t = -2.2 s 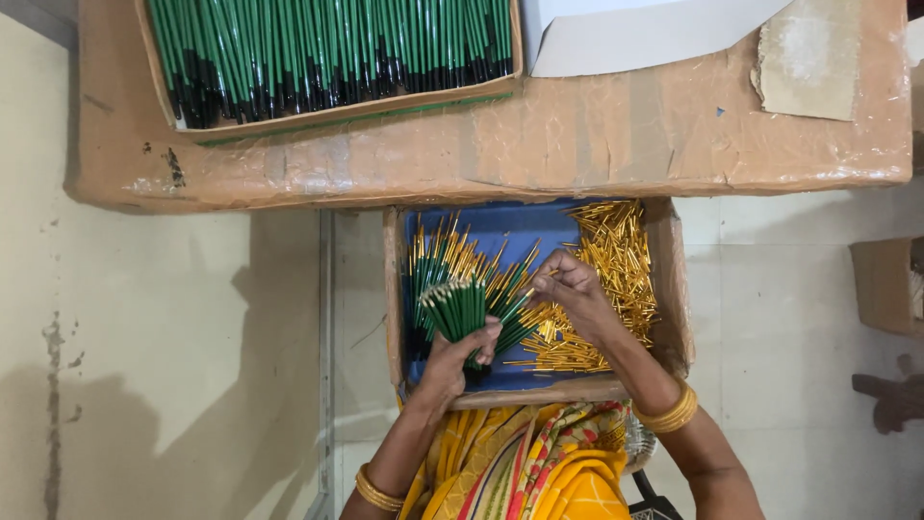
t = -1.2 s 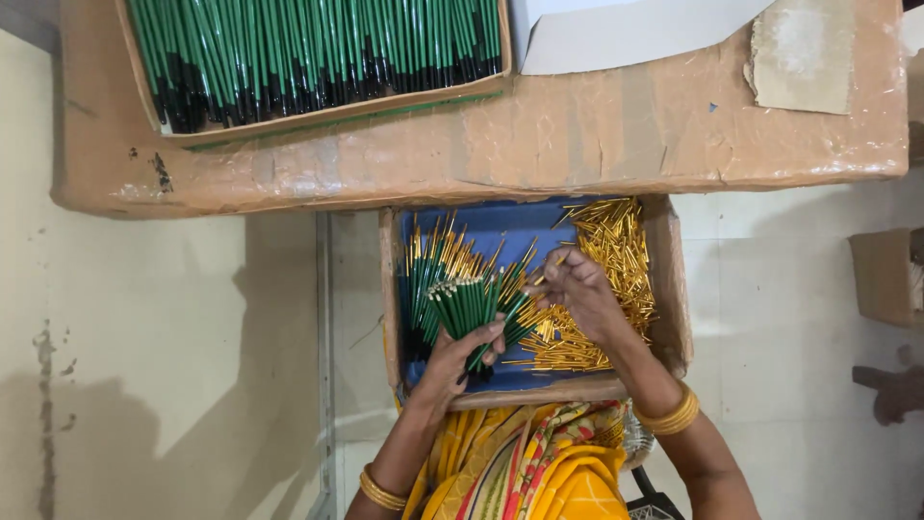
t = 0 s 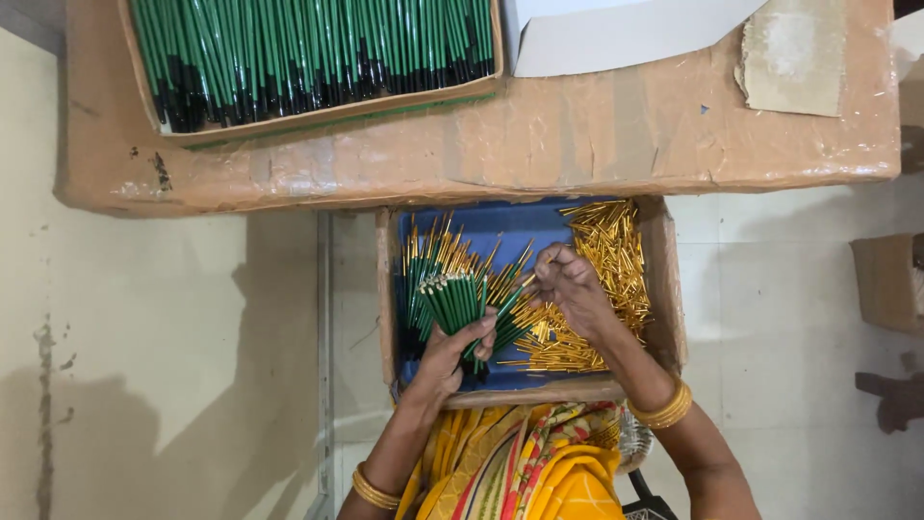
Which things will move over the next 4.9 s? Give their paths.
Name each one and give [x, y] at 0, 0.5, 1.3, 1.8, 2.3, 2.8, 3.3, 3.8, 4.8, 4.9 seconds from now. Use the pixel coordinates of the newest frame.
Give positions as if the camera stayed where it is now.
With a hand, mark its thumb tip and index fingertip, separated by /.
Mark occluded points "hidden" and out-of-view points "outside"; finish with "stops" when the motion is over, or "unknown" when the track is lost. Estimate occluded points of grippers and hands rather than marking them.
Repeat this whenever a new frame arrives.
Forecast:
bundle of green brush handles: [456, 306] [464, 328] [452, 309] [467, 310] [484, 334] [448, 316] [468, 321] [448, 327] [477, 330] [461, 332]
left hand: [489, 322]/[492, 313] [477, 337]/[461, 321] [482, 322]/[480, 305] [498, 330]/[502, 319] [485, 347]/[474, 325] [477, 331]/[480, 319] [495, 333]/[494, 330] [465, 340]/[459, 335] [490, 338]/[480, 322] [473, 335]/[461, 322]
right hand: [544, 263]/[540, 266] [567, 243]/[559, 233] [579, 231]/[572, 211] [551, 275]/[546, 275] [530, 271]/[531, 269] [538, 255]/[535, 253] [526, 290]/[522, 293] [587, 228]/[585, 221] [522, 290]/[519, 296] [536, 280]/[535, 273]

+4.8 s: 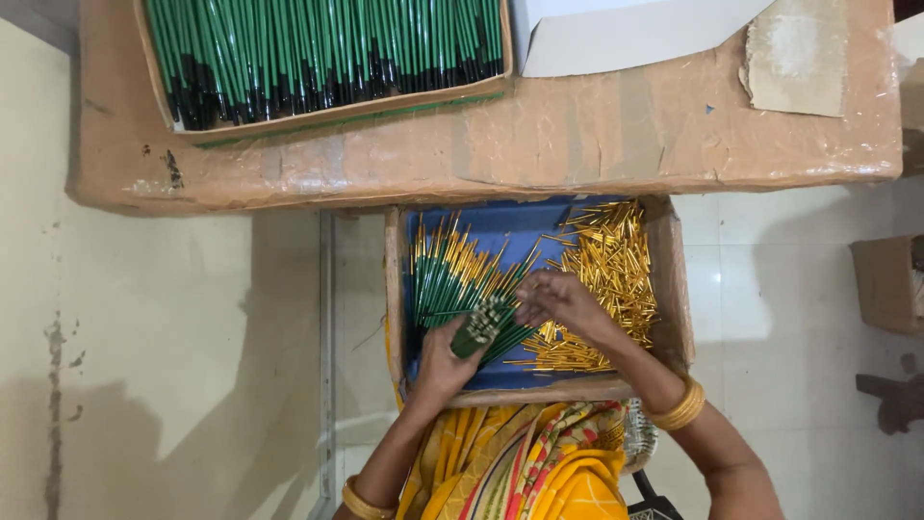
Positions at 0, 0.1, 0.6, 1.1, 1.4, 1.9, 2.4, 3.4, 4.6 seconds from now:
bundle of green brush handles: [479, 328] [463, 330] [450, 313] [482, 329] [445, 330] [457, 309] [490, 335] [445, 314] [441, 323]
left hand: [492, 336]/[482, 320] [475, 333]/[463, 320] [480, 328]/[484, 317] [492, 337]/[485, 325] [469, 342]/[468, 338] [490, 321]/[495, 313] [488, 334]/[488, 320] [480, 329]/[483, 314] [466, 333]/[468, 326]
right hand: [523, 288]/[521, 294] [537, 278]/[536, 271] [537, 262]/[535, 264] [526, 285]/[523, 292] [569, 239]/[566, 226] [547, 265]/[540, 265] [530, 282]/[529, 285] [547, 251]/[547, 249] [551, 264]/[554, 256]

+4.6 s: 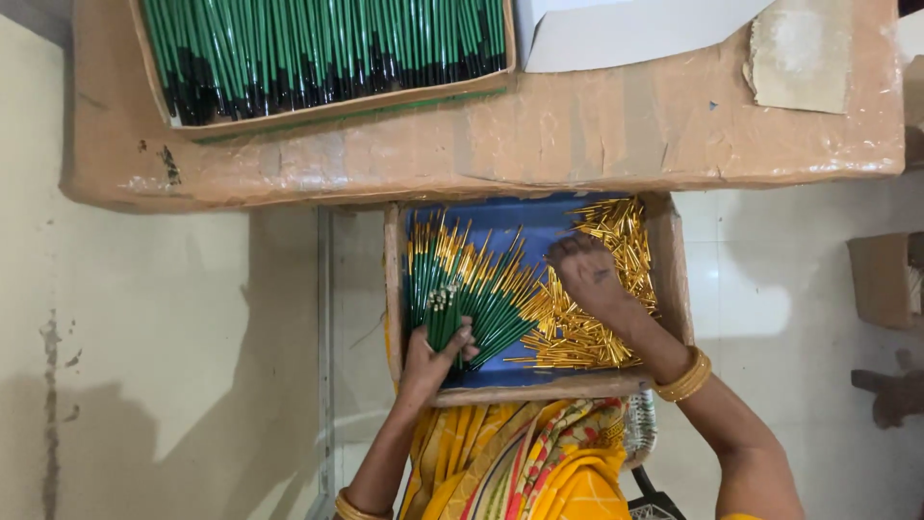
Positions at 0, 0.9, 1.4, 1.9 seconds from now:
bundle of green brush handles: [442, 318] [461, 299] [492, 328] [452, 310]
left hand: [467, 329]/[469, 321] [490, 317]/[495, 306] [487, 342]/[483, 321] [485, 325]/[485, 308]
right hand: [552, 260]/[555, 253] [553, 252]/[551, 252] [535, 283]/[536, 289] [574, 233]/[569, 222]

